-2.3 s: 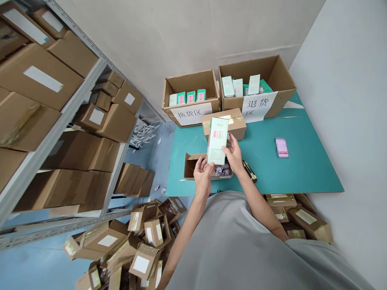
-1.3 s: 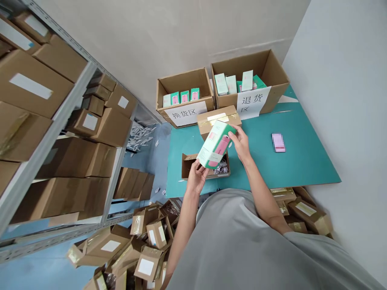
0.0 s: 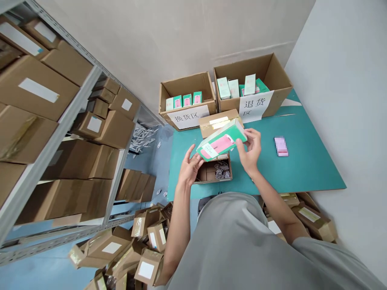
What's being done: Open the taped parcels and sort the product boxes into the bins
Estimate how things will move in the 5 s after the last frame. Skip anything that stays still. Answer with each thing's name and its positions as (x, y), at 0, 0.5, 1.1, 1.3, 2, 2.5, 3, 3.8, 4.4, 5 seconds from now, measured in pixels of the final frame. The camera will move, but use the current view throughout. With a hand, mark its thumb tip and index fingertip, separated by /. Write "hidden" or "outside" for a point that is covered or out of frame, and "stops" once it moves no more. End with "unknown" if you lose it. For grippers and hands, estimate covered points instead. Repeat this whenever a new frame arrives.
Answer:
green and pink product box: (222, 140) (219, 146) (219, 154) (223, 149) (247, 126) (261, 77) (261, 80) (269, 83) stops
open cardboard box with crumpled paper: (210, 168) (210, 168) (210, 168) (210, 168) (210, 168) (210, 168) (210, 168) (209, 171) (195, 185) (133, 273)
left hand: (200, 155)/(196, 146) (214, 142)/(209, 133) (211, 135)/(208, 128) (209, 141)/(206, 135) (243, 131)/(236, 135) (261, 86)/(255, 89) (264, 94)/(268, 91) (185, 163)/(185, 164) (152, 208)/(162, 204) outside

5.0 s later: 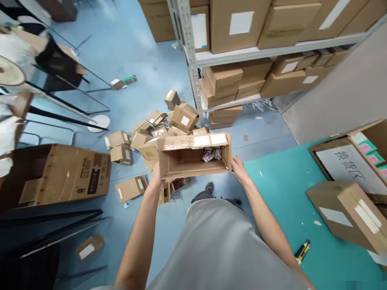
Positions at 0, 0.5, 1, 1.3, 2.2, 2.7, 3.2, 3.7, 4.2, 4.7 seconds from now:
open cardboard box with crumpled paper: (195, 155) (152, 139) (152, 139) hidden hidden hidden hidden hidden hidden hidden
left hand: (167, 155)/(170, 158) (124, 161)/(127, 162) (221, 156)/(220, 153) (267, 175)/(261, 170) (338, 275)/(319, 254) outside outside outside outside outside
right hand: (226, 154)/(220, 153) (190, 149)/(190, 150) (239, 179)/(237, 183) (284, 208)/(277, 204) outside outside outside outside outside outside

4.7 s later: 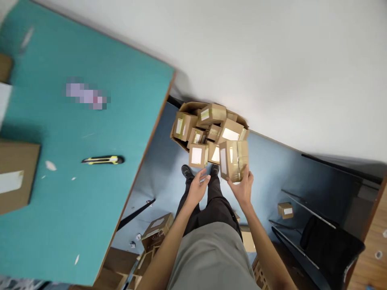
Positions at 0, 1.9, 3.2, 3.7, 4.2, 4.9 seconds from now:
small parcel with shiny tape: (233, 160) (76, 215) (76, 215) (76, 215) (76, 215) (62, 220)
medium taped parcel with white label: (230, 132) (227, 140) (80, 191) stops
small cube parcel with white labels: (198, 155) (198, 155) (198, 155) (199, 154) (195, 159) (73, 178)
left hand: (209, 175)/(206, 170) (222, 146)/(217, 142) (167, 178)/(171, 178) (192, 159)/(192, 160) (190, 169)/(187, 164) (50, 237)/(40, 240)
right hand: (227, 177)/(246, 164) (239, 147)/(238, 144) (172, 185)/(172, 175) (205, 165)/(207, 162) (200, 163)/(202, 158) (91, 196)/(78, 178)

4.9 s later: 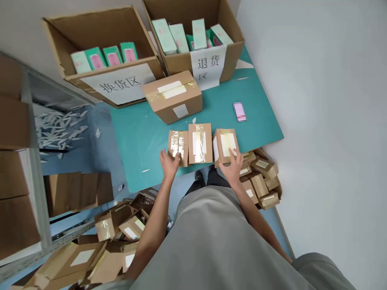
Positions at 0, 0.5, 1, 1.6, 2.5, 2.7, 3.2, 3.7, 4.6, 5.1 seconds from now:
long taped cardboard parcel: (173, 97) (173, 97) (173, 97) (173, 97) (162, 73) (152, 73) (169, 125) (168, 121) (148, 94) (174, 151)
small parcel with shiny tape: (178, 148) (157, 153) (166, 147) (153, 139) (135, 107) stops
medium taped parcel with white label: (200, 143) (177, 142) (187, 139) (174, 130) (157, 101) stops
small cube parcel with white labels: (226, 146) (200, 136) (207, 133) (194, 124) (179, 99) stops
left hand: (178, 153)/(169, 149) (160, 159)/(156, 158) (168, 151)/(162, 150) (152, 142)/(147, 141) (124, 90)/(124, 84) (98, 98)/(97, 87) (125, 147)/(126, 146) (138, 138)/(142, 139) (108, 115)/(122, 115) (142, 161)/(153, 161)
right hand: (222, 159)/(228, 148) (202, 150)/(200, 142) (209, 144)/(209, 136) (192, 134)/(195, 125) (187, 70)/(191, 66) (188, 77)/(191, 69) (204, 113)/(203, 115) (189, 114)/(188, 119) (187, 93)/(184, 96) (202, 142)/(199, 144)

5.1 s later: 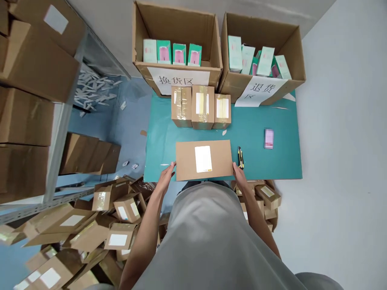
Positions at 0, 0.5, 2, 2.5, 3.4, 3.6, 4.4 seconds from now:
long taped cardboard parcel: (204, 160) (203, 157) (199, 158) (198, 154) (196, 153) (195, 152) (193, 158)
left hand: (174, 160)/(180, 162) (176, 171)/(177, 168) (174, 173)/(175, 163) (173, 164)/(175, 157) (172, 171)/(172, 167) (168, 164)/(169, 161) (165, 170)/(165, 163)

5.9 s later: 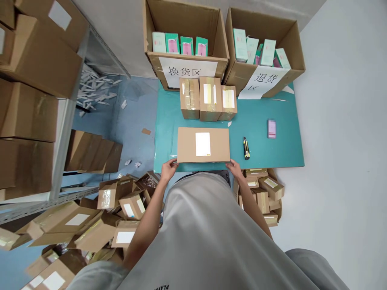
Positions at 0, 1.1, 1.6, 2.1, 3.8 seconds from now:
long taped cardboard parcel: (203, 145) (206, 148) (226, 149) (227, 148) (181, 141)
left hand: (180, 160)/(179, 158) (181, 147)/(180, 148) (240, 170)/(239, 154) (241, 170)/(242, 154) (151, 149)/(155, 146)
right hand: (225, 160)/(224, 158) (231, 147)/(230, 147) unknown

